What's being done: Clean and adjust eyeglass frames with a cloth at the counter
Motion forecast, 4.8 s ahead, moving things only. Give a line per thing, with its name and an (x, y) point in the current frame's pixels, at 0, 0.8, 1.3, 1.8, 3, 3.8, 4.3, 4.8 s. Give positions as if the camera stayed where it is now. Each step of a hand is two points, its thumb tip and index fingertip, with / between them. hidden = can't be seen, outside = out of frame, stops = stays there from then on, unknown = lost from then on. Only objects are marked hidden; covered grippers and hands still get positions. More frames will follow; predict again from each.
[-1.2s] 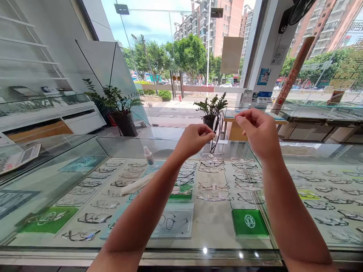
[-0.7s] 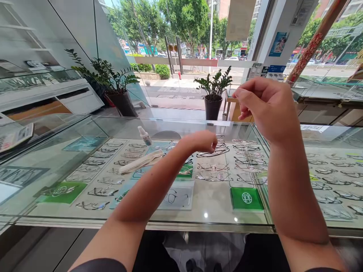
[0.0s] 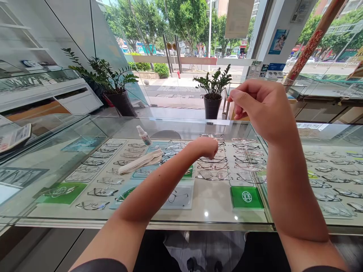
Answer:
thin rose-gold eyeglasses: (214, 139) (218, 139) (220, 121) (217, 90) (221, 90) (218, 88) (220, 88) (211, 81)
left hand: (209, 158)/(211, 159) (209, 150)/(211, 151) (214, 125)/(213, 127) (216, 98)/(214, 104) (225, 98)/(217, 103) (222, 94)/(216, 101) (224, 95)/(217, 102) (212, 87)/(207, 95)
right hand: (227, 91)/(233, 104) (224, 94)/(229, 107) (235, 86)/(233, 105) (233, 102)/(234, 90) (226, 104)/(237, 91) (223, 99)/(241, 99) (223, 101)/(242, 98) (228, 97)/(246, 96)

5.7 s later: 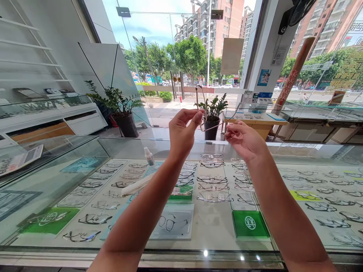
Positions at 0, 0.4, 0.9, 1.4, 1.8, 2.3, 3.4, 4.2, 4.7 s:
thin rose-gold eyeglasses: (202, 110) (216, 118) (214, 117) (224, 123) (224, 123) (226, 125) (221, 117) (217, 117) (216, 117)
left hand: (204, 113)/(201, 116) (216, 121)/(213, 124) (214, 120)/(211, 123) (224, 128)/(218, 131) (222, 129)/(218, 130) (220, 130)/(219, 132) (210, 123)/(208, 124) (213, 121)/(208, 124) (214, 122)/(209, 125)
right hand: (226, 126)/(239, 125) (226, 126)/(243, 122) (224, 128)/(237, 123) (225, 128)/(239, 122) (226, 130)/(238, 123) (223, 131)/(236, 125) (231, 123)/(240, 122) (217, 129)/(226, 133) (222, 126)/(229, 131)

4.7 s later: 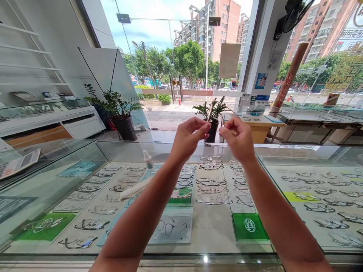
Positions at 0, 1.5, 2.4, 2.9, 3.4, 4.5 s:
thin rose-gold eyeglasses: (214, 120) (213, 125) (227, 149) (226, 149) (215, 161) (208, 160)
small spray bottle: (148, 159) (148, 159) (148, 157) (149, 155) (179, 166) (192, 170)
left hand: (212, 125)/(207, 129) (213, 128)/(212, 131) (160, 158)/(152, 155) (161, 150)/(157, 152) (172, 143)/(180, 169) (195, 155)/(196, 175)
right hand: (220, 129)/(227, 134) (208, 136)/(206, 133) (223, 156)/(220, 156) (221, 156)/(219, 157) (211, 161)/(207, 167) (204, 168)/(197, 177)

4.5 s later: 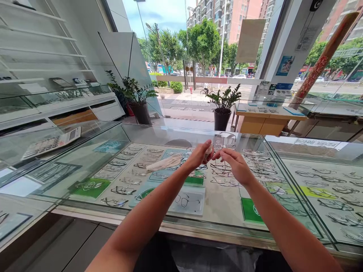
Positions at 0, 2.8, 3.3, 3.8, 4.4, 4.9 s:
small spray bottle: (208, 152) (168, 140) stops
left hand: (212, 139)/(210, 158) (185, 151)/(178, 150) unknown
right hand: (220, 152)/(213, 159) (232, 143)/(225, 146) stops

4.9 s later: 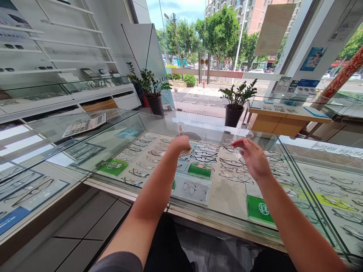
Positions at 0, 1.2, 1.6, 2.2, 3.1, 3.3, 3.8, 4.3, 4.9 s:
thin rose-gold eyeglasses: (240, 142) (240, 143) (240, 143) (239, 143) (234, 143) (242, 151) (251, 166) (252, 165) (250, 163)
beige cleaning cloth: (185, 152) (185, 152) (185, 152) (185, 151) (188, 167) (197, 181) (206, 205) (221, 207) (220, 213)
left hand: (190, 148)/(187, 147) (191, 148)/(191, 148) (195, 149)/(191, 144) (192, 146)/(189, 144) (184, 150)/(177, 148) (191, 164)/(184, 163) (196, 184)/(189, 183) (197, 184)/(191, 185) (202, 189)/(205, 184)
right hand: (244, 140)/(236, 143) (243, 140)/(235, 143) (243, 140)/(234, 143) (243, 140)/(235, 143) (230, 149)/(222, 154) (229, 162)/(223, 163) (229, 192)/(228, 189) (244, 192)/(244, 190) (243, 198)/(244, 194)

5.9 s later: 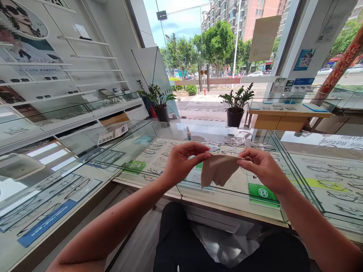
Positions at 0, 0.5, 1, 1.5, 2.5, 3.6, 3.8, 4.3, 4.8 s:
thin rose-gold eyeglasses: (239, 143) (239, 143) (241, 144) (236, 142) (229, 139) (231, 136) (229, 133) (230, 134) (227, 141)
beige cleaning cloth: (218, 169) (218, 164) (213, 163) (218, 165) (226, 176) (218, 144) (225, 135) (228, 136) (226, 140)
left hand: (213, 157)/(208, 152) (218, 149)/(215, 150) (213, 147)/(212, 147) (207, 150)/(205, 150) unknown
right hand: (236, 160)/(237, 161) (229, 161)/(230, 162) (232, 161)/(233, 165) (236, 160)/(239, 162) (231, 149)/(234, 152) (235, 140)/(230, 148) (232, 136)/(229, 143) (230, 136)/(227, 143) (229, 140)/(226, 148)

